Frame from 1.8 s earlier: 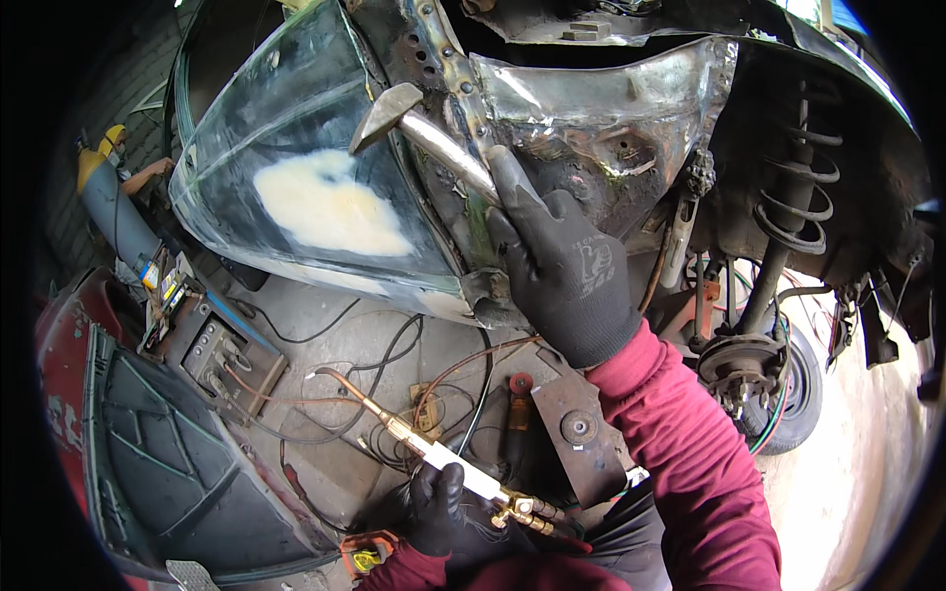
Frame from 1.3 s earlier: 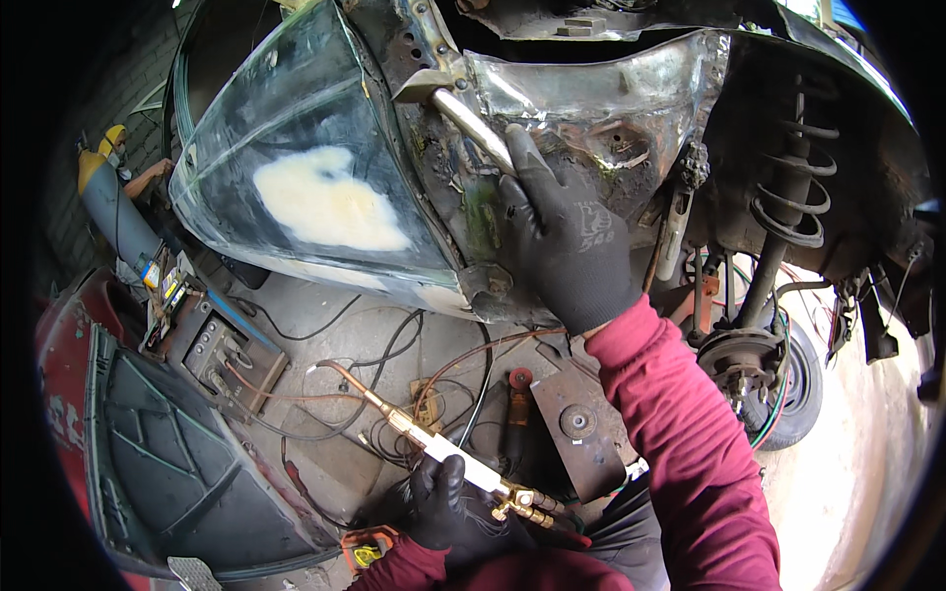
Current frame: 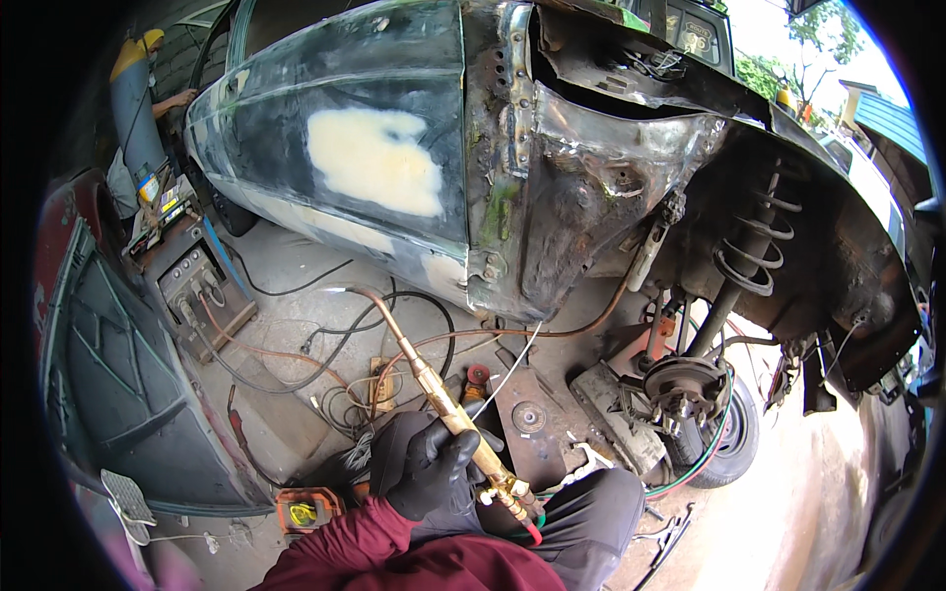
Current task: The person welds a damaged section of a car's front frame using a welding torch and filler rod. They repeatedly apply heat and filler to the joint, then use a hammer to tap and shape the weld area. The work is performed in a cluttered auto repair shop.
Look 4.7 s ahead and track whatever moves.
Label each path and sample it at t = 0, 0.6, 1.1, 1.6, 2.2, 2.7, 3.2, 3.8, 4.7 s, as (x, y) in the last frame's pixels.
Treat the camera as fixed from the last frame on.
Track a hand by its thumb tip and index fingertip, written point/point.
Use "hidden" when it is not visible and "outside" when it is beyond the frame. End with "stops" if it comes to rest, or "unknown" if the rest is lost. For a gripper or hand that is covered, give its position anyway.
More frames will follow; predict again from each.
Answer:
brass gas welding torch: (448, 406) (637, 349) (666, 285) (698, 202) (675, 180) (671, 177) stops
thin metal filler rod: (510, 372) (682, 374) (720, 279) (513, 194) (494, 159) stops
left hand: (473, 435)/(485, 430) (655, 418)/(668, 397) (689, 332)/(697, 329) (489, 266)/(494, 232) (474, 228)/(473, 193) (474, 222)/(473, 188) stops
right hand: (595, 589)/(600, 590) (684, 523)/(673, 473) (709, 452)/(714, 413) (771, 353)/(776, 324) (750, 317)/(751, 283) (746, 306)/(749, 275) (748, 301)/(749, 274) (752, 297)/(751, 274) (744, 304)/(748, 275)

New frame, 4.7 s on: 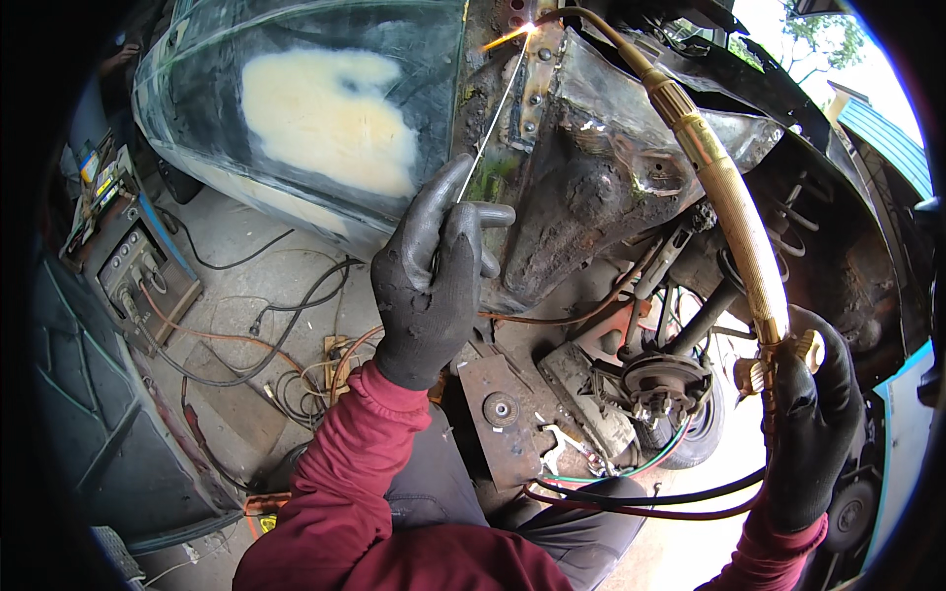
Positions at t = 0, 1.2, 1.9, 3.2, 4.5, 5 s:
brass gas welding torch: (721, 185) (720, 186) (721, 189) (720, 199) (582, 466) (420, 514)
thin metal filler rod: (495, 117) (494, 121) (493, 122) (484, 141) (619, 440) (513, 414)
left hand: (463, 209)/(460, 163) (460, 212)/(459, 163) (461, 212)/(457, 166) (453, 223)/(453, 176) (571, 508)/(582, 471) (422, 518)/(406, 499)
right hand: (787, 362)/(790, 323) (785, 363)/(788, 325) (792, 358)/(794, 320) (784, 373)/(787, 331) (632, 563)/(627, 526) (650, 553)/(639, 552)

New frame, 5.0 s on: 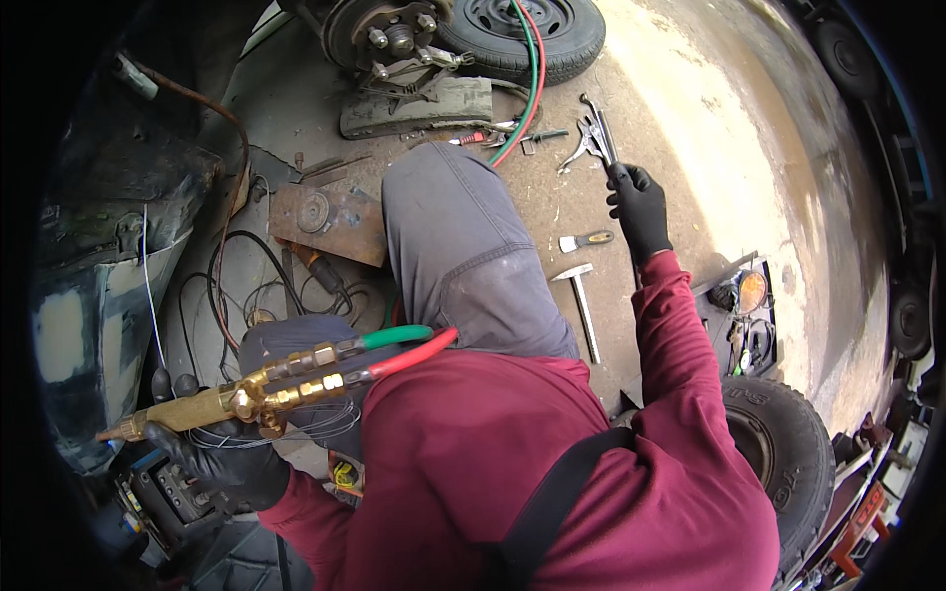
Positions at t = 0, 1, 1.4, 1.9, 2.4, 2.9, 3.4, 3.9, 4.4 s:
steel hammer with metal handle: (584, 310) (500, 97) hidden hidden hidden hidden hidden hidden hidden
brass gas welding torch: (192, 411) (219, 428) (217, 420) (216, 408) (217, 407) stops
thin metal filler rod: (148, 288) (172, 354) (173, 346) (188, 350) (188, 346) (188, 339) (187, 342) stops
left hand: (210, 408)/(150, 420) (197, 440)/(211, 397) (201, 433)/(215, 394) (202, 418)/(215, 383) (201, 415)/(216, 380) (204, 412)/(215, 379) stops
right hand: (615, 168)/(608, 176) (546, 126)/(555, 142) (101, 198)/(73, 186) unknown

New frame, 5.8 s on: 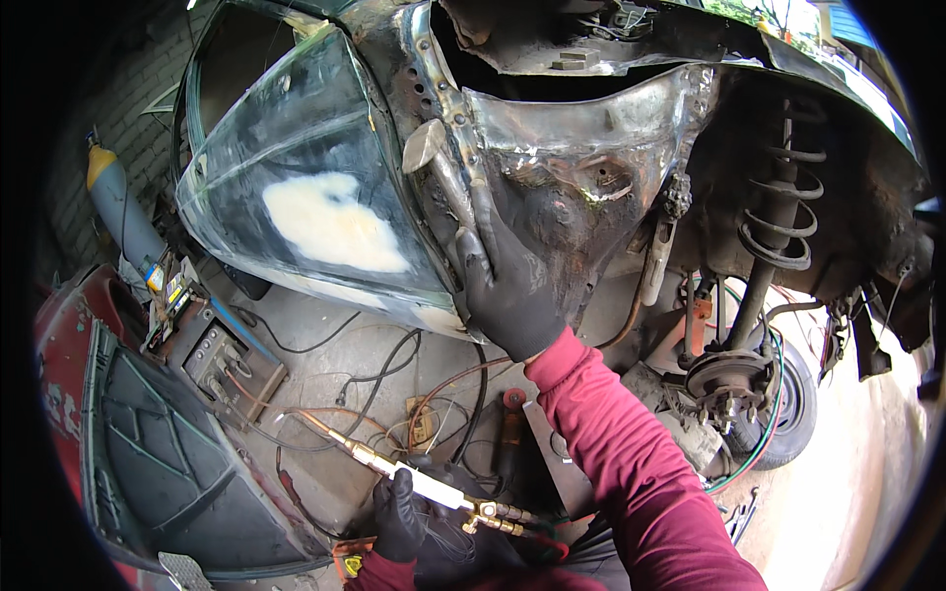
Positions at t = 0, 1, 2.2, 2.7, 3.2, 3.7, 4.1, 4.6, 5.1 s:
steel hammer with metal handle: (451, 185) (612, 348) hidden hidden hidden hidden hidden hidden hidden
brass gas welding torch: (405, 477) (419, 489) (651, 420) (721, 341) (692, 212) (655, 197) (639, 187) stops
thin metal filler rod: (440, 428) hidden (722, 456) (629, 384) (426, 237) (436, 200) stops
left hand: (399, 472)/(424, 463) (412, 483)/(439, 470) (668, 495)/(696, 473) (615, 453)/(632, 355) (409, 338)/(415, 294) (425, 279)/(429, 239) (426, 273)/(429, 233) stops
right hand: (468, 237)/(477, 183) (624, 394)/(626, 357) outside/(709, 527) (761, 545)/(781, 474) (801, 420)/(808, 351) (769, 364)/(771, 302) (756, 353)/(763, 292) (749, 351)/(758, 293) (748, 353)/(758, 295)

